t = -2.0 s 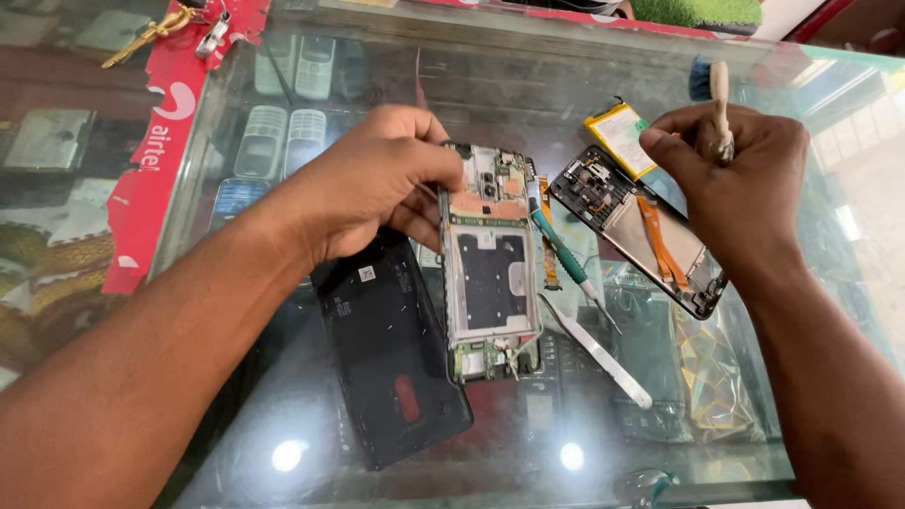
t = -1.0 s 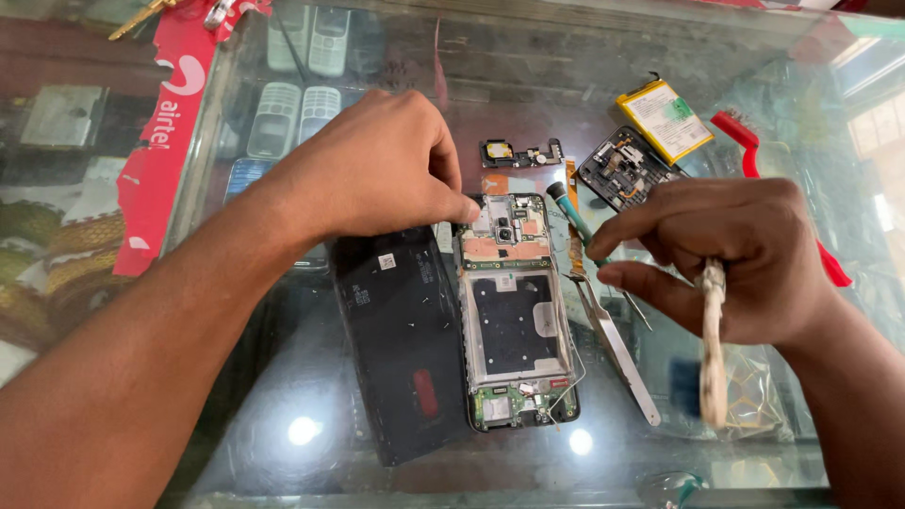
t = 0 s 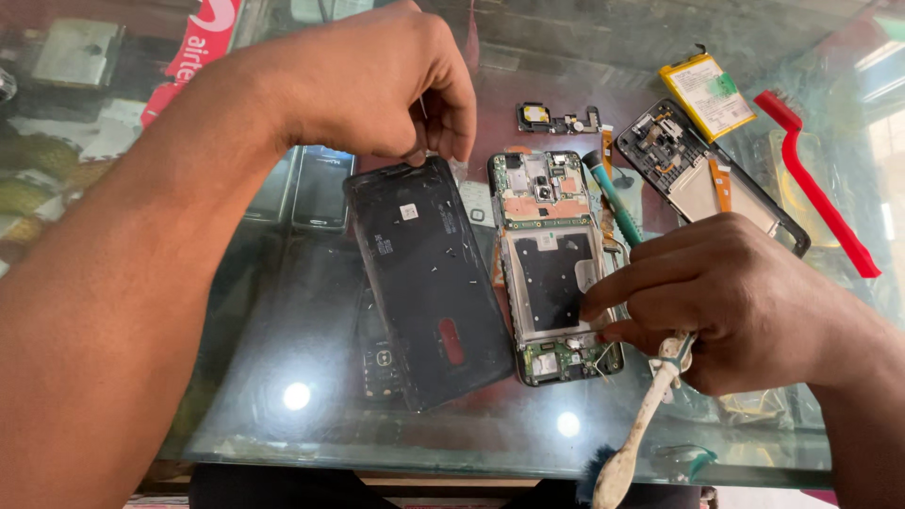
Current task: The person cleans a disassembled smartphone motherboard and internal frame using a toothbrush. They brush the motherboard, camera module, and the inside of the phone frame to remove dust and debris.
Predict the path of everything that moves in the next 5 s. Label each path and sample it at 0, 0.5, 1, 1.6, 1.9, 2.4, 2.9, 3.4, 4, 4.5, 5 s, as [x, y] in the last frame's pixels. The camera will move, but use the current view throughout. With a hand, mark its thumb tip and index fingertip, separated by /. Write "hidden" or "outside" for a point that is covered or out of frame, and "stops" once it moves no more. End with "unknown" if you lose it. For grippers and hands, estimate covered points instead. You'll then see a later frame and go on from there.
opened phone frame with motherboard: [554, 266] [560, 235] [563, 231] [562, 231] [560, 232] [561, 223] [562, 229] [563, 225] stops
white toothbrush with blue bristles: [653, 399] [667, 342] [611, 425] [601, 416] [673, 323] [801, 200] [645, 391] [637, 390] [643, 388] [751, 406] [667, 357]
black phone back cover: [428, 283] [421, 254] [422, 252] [419, 255] [421, 269] [433, 276] stops
thin white antenna cable: [605, 353] [605, 353] [605, 353] [605, 353] [605, 353] [605, 353] [605, 353] [605, 353] [605, 353] [605, 353] [656, 282]
left hand: [388, 145]/[447, 148] [381, 133]/[450, 155] [383, 141]/[446, 163] [385, 141]/[450, 168] [412, 143]/[464, 156] [506, 225]/[520, 209] [503, 233]/[520, 213] [506, 232]/[523, 212] [506, 224]/[517, 203] stops
right hand: [659, 344]/[616, 325] [658, 308]/[616, 290] [584, 359]/[617, 340] [598, 352]/[656, 337] [642, 310]/[678, 287] [865, 270]/[821, 199] [687, 459]/[688, 406] [670, 453]/[675, 409] [675, 433]/[674, 405] [779, 447]/[795, 411] [656, 363]/[642, 309]

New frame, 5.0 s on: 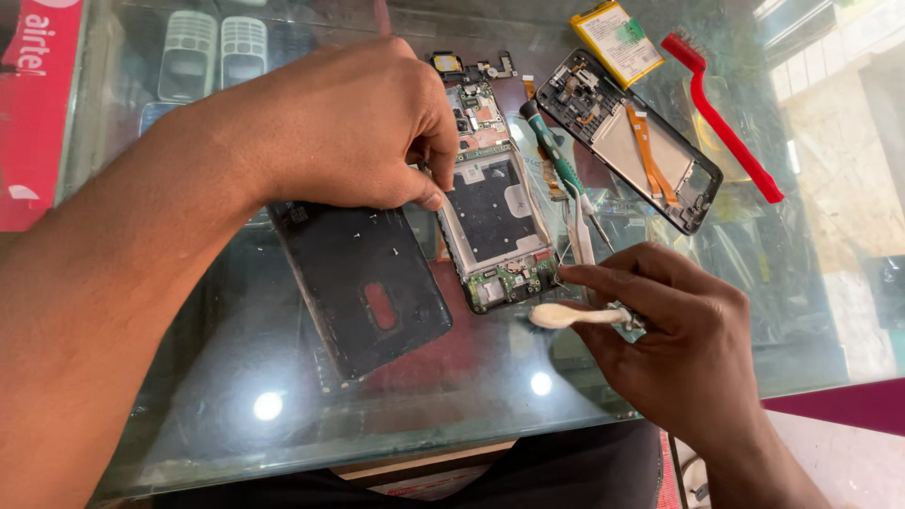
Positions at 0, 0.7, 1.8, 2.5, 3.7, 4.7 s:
white toothbrush with blue bristles: [600, 317] [598, 92] [656, 122] [659, 145] [686, 79] [682, 80]
thin white antenna cable: [566, 249] [531, 136] [544, 104] [553, 106] [560, 91] [558, 106]
left hand: [431, 201]/[442, 175] [498, 175]/[517, 125] [539, 140]/[539, 137] [543, 150]/[544, 142] [533, 126]/[536, 117] [543, 154]/[537, 140]
right hand: [591, 323]/[572, 273] [546, 134]/[551, 136] [557, 166]/[559, 157] [553, 171]/[550, 161] [589, 133]/[564, 138] [579, 140]/[567, 132]

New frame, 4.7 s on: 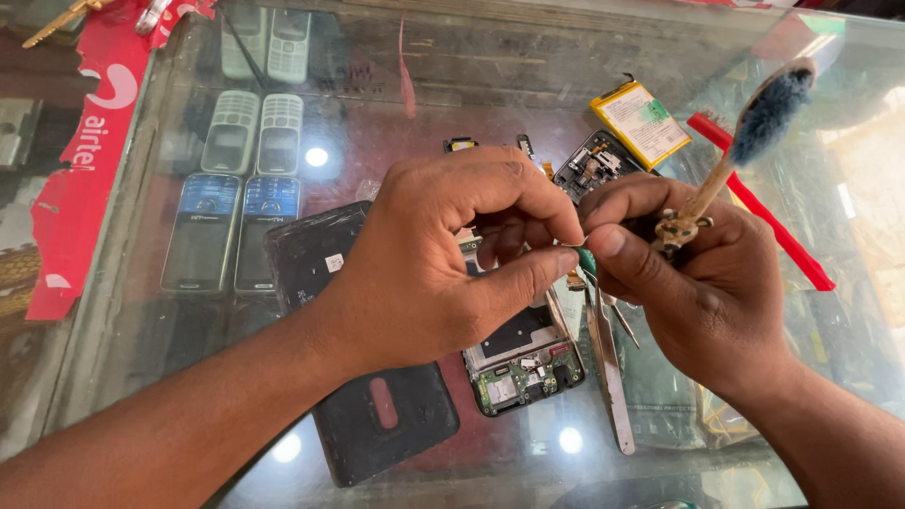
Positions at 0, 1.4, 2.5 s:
white toothbrush with blue bristles: [715, 181] [675, 219] [665, 231]
right hand: [605, 238]/[592, 225] [582, 261]/[583, 249] [582, 273]/[587, 260]

